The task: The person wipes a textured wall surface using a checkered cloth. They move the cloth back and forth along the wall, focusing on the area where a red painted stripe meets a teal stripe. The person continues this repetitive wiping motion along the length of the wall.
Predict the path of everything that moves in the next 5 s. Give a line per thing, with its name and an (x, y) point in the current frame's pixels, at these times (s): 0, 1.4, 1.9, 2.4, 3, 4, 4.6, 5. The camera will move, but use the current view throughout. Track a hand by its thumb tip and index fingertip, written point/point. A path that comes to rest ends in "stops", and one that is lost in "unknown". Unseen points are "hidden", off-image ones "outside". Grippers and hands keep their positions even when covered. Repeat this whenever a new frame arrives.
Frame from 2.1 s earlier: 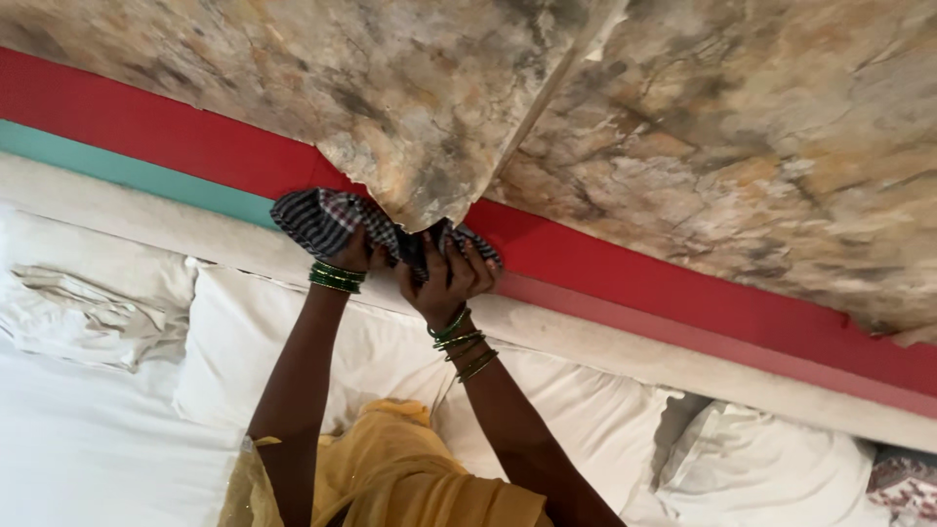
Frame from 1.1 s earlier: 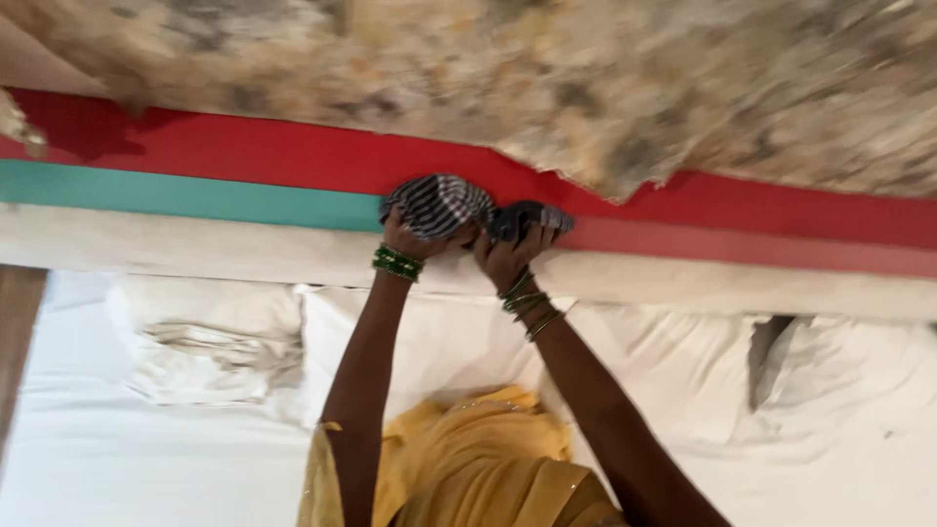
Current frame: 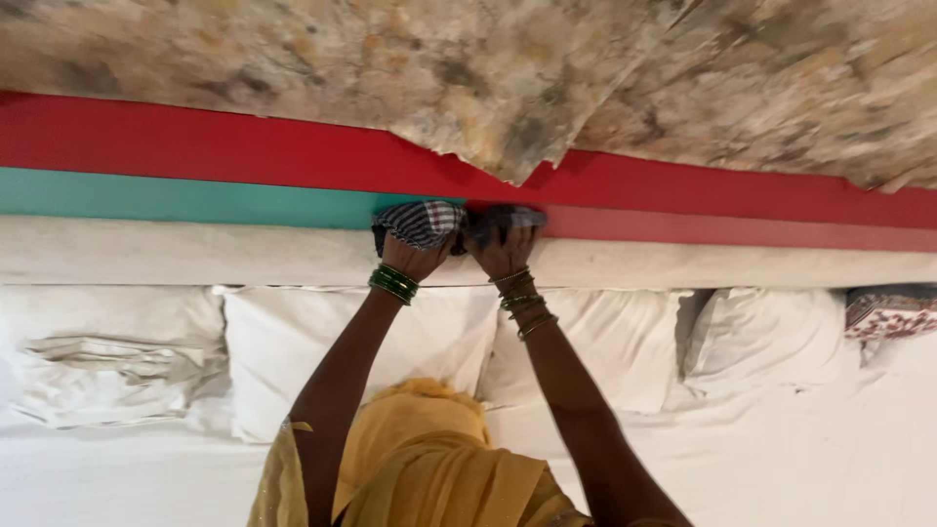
black and white checkered cloth: (451, 224) (307, 294) (194, 267) (32, 145) (211, 193) (375, 230) (337, 215) (151, 165)
left hand: (456, 231)/(446, 219) (321, 322)/(308, 308) (234, 277)/(177, 285) (106, 180)/(69, 143) (278, 213)/(237, 188) (399, 254)/(377, 217) (356, 238)/(338, 208) (225, 201)/(208, 174)
right hand: (467, 233)/(488, 215) (313, 320)/(302, 293) (226, 284)/(230, 248) (24, 181)/(47, 126) (211, 223)/(243, 176) (396, 250)/(418, 205) (350, 231)/(377, 193) (134, 197)/(171, 154)

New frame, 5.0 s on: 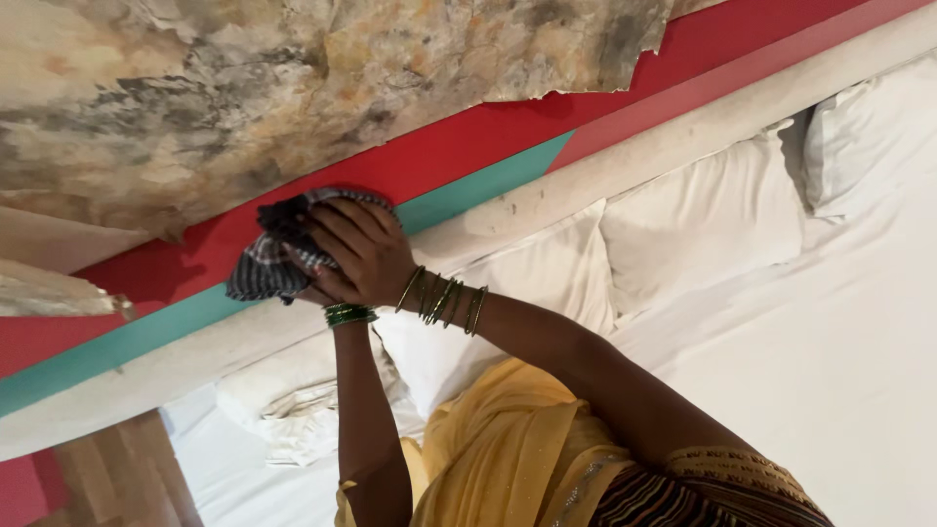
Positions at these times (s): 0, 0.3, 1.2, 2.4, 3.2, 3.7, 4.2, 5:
black and white checkered cloth: (300, 242) (362, 185) (393, 187) (566, 234) (643, 231) (595, 240) (550, 276) (514, 320)
left hand: (350, 242)/(326, 228) (392, 206)/(361, 187) (388, 205)/(356, 180) (587, 245)/(578, 233) (627, 252)/(627, 240) (593, 264)/(599, 247) (535, 302)/(528, 293) (513, 338)/(499, 328)
right hand: (322, 267)/(323, 222) (386, 211)/(391, 158) (413, 216)/(412, 165) (598, 241)/(601, 217) (685, 231)/(700, 207) (628, 230)/(629, 215) (578, 279)/(578, 275) (537, 329)/(526, 321)

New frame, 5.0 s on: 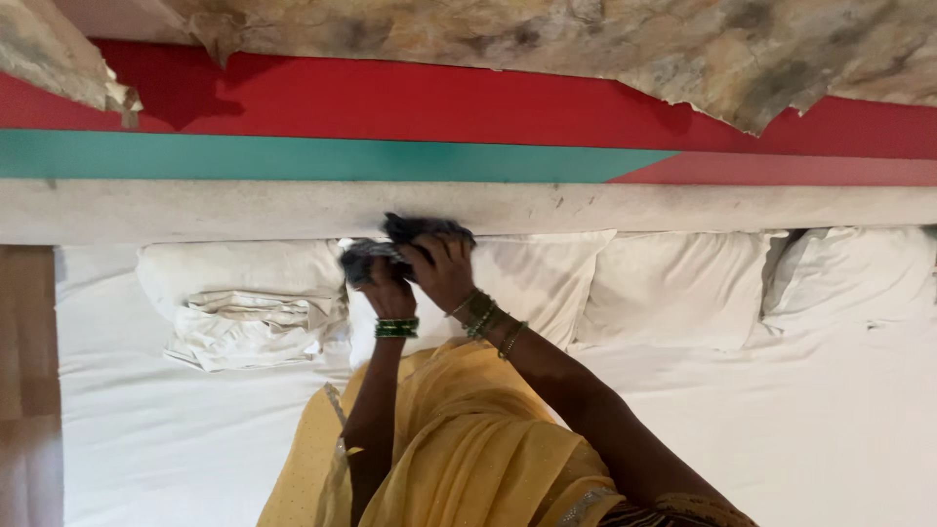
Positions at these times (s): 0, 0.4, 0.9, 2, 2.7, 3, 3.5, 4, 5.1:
black and white checkered cloth: (398, 244) (338, 215) (363, 257) (368, 171) (406, 162) (232, 69) outside outside outside
left hand: (394, 267)/(383, 249) (338, 229)/(318, 222) (376, 272)/(350, 267) (393, 175)/(356, 189) (434, 169)/(406, 170) (278, 64)/(224, 59) outside outside outside
right hand: (412, 258)/(403, 244) (351, 234)/(328, 218) (370, 277)/(351, 260) (384, 199)/(361, 174) (390, 203)/(374, 187) (235, 122)/(187, 90) outside outside outside

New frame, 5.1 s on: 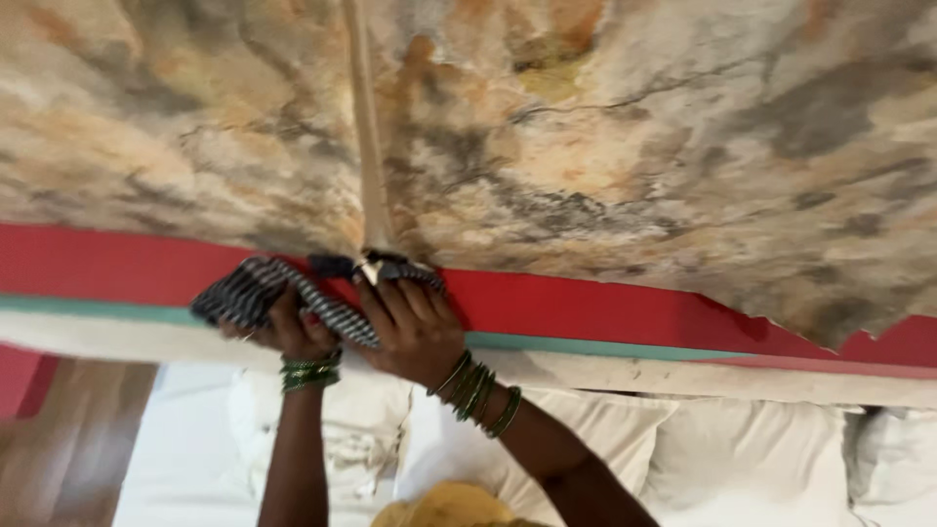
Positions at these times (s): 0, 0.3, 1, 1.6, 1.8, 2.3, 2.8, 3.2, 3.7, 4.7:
black and white checkered cloth: (310, 293) (328, 314) (356, 331) (200, 376) (158, 392) (359, 342) (539, 329) (468, 339) (532, 375) (315, 355)
left hand: (311, 315)/(292, 291) (328, 330)/(314, 307) (372, 341)/(348, 312) (223, 384)/(204, 352) (174, 392)/(161, 365) (367, 357)/(356, 320) (535, 339)/(527, 313) (465, 360)/(464, 345) (516, 384)/(512, 373) (354, 367)/(327, 347)
right hand: (345, 331)/(368, 280) (349, 350)/(367, 300) (378, 383)/(389, 330) (223, 442)/(214, 403) (165, 457)/(159, 401) (389, 394)/(393, 342) (551, 366)/(569, 315) (474, 372)/(489, 328) (542, 413)/(566, 359) (312, 393)/(286, 376)

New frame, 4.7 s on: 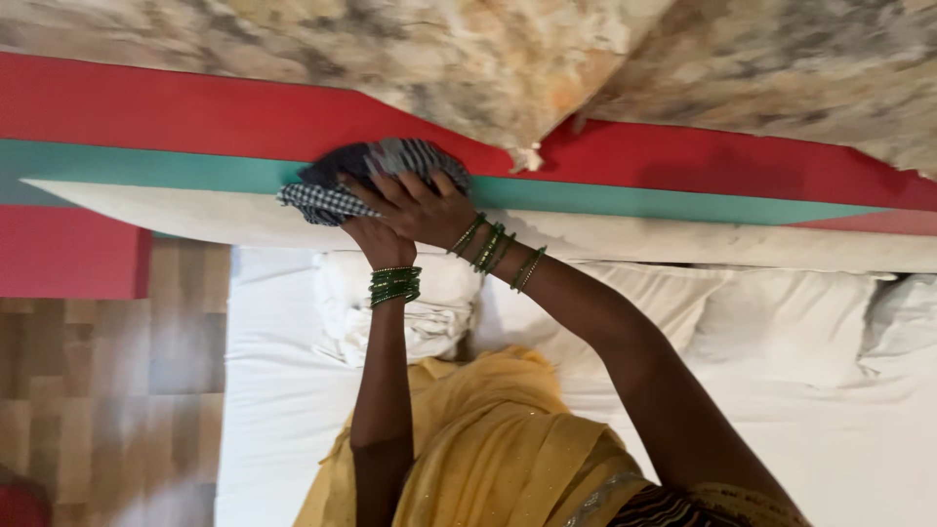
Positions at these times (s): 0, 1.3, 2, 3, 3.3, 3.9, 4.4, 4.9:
black and white checkered cloth: (370, 176) (252, 131) (482, 244) (560, 224) (618, 224) (497, 250) (447, 187) (464, 228)
left hand: (402, 202)/(376, 177) (361, 190)/(311, 172) (503, 264)/(481, 240) (552, 247)/(550, 226) (598, 250)/(602, 234) (501, 269)/(500, 248) (457, 211)/(442, 193) (454, 239)/(450, 235)
right hand: (371, 210)/(352, 179) (262, 152)/(181, 111) (492, 251)/(511, 233) (574, 242)/(600, 216) (629, 241)/(662, 219) (488, 266)/(489, 253) (445, 222)/(465, 185) (460, 239)/(472, 223)

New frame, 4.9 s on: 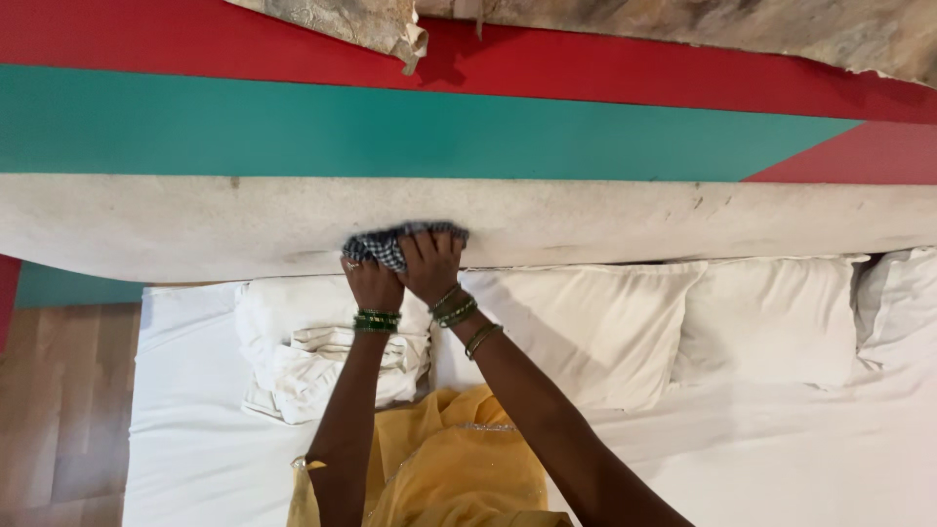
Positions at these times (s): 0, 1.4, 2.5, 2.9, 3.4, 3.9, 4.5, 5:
black and white checkered cloth: (398, 243) (474, 69) (567, 117) (473, 103) (511, 118) (600, 119) (590, 69) (580, 12)
left hand: (391, 256)/(386, 252) (465, 119)/(454, 74) (526, 159)/(555, 135) (468, 140)/(453, 110) (504, 156)/(493, 137) (615, 195)/(594, 153) (594, 124)/(567, 84) (584, 71)/(570, 41)
right hand: (392, 257)/(404, 237) (480, 95)/(515, 68) (570, 121)/(630, 93) (457, 126)/(518, 76) (503, 119)/(558, 79) (637, 91)/(682, 54) (600, 82)/(633, 41) (595, 2)/outside

